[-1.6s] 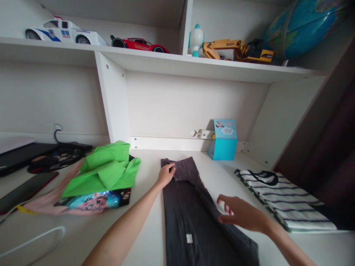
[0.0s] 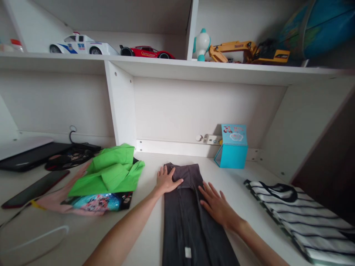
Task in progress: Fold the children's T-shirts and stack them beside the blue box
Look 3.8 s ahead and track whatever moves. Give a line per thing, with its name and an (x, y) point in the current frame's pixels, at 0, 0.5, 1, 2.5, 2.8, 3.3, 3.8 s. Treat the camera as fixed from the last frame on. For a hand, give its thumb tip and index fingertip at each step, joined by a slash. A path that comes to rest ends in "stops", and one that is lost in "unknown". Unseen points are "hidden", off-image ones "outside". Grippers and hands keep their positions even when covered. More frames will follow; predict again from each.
dark gray printed T-shirt: (191, 214) (199, 222) (194, 239) (200, 213) (206, 212) (205, 207) (211, 207)
left hand: (182, 180)/(174, 168) outside/(199, 230) (165, 265)/(174, 245) (161, 179)/(168, 175) (220, 263)/(214, 239) (194, 199)/(189, 182) (191, 203)/(192, 191)

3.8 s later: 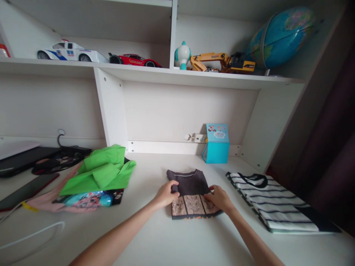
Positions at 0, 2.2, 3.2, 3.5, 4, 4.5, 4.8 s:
dark gray printed T-shirt: (191, 194) (272, 200) stops
green T-shirt with beer mug print: (101, 171) (107, 163) (198, 163) (209, 153) (198, 150) (186, 204) (187, 208)
left hand: (177, 196)/(179, 185) (136, 159)/(138, 156) (147, 141)/(148, 131) (106, 104)/(102, 101) (135, 116)/(137, 115) (150, 230)/(163, 221) (177, 185)/(180, 178)
right hand: (207, 195)/(209, 191) (209, 179)/(207, 163) (267, 171)/(267, 164) unknown

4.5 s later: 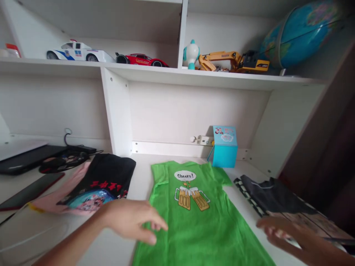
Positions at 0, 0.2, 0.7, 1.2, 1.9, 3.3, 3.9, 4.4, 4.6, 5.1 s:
green T-shirt with beer mug print: (195, 214) (194, 215) (191, 211) (189, 210) (188, 208) (189, 213) stops
left hand: (156, 243)/(170, 231) (183, 190)/(186, 183) (153, 170)/(151, 164) (172, 183)/(170, 173) (172, 182)/(167, 173) (150, 166)/(149, 160) (171, 180)/(168, 171) unknown

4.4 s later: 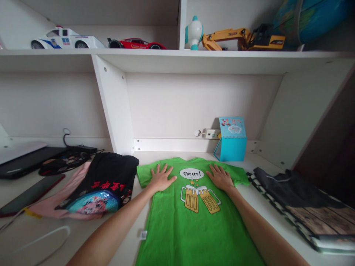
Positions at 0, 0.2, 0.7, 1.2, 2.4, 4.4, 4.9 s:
green T-shirt with beer mug print: (197, 211) (197, 211) (197, 212) (198, 210) (198, 212) (218, 220) (216, 217)

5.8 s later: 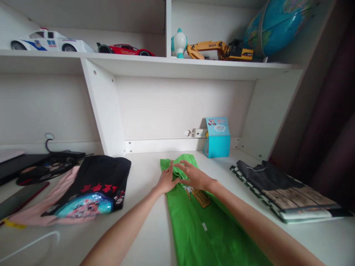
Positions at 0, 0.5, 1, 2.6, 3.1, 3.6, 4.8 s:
green T-shirt with beer mug print: (202, 213) (200, 218) (194, 209) hidden (190, 196) (190, 164) (200, 205)
left hand: (181, 178)/(174, 162) (172, 172)/(176, 168) (192, 180)/(189, 171) unknown
right hand: (185, 179)/(177, 164) (249, 264)/(232, 243) (189, 168)/(188, 162) unknown

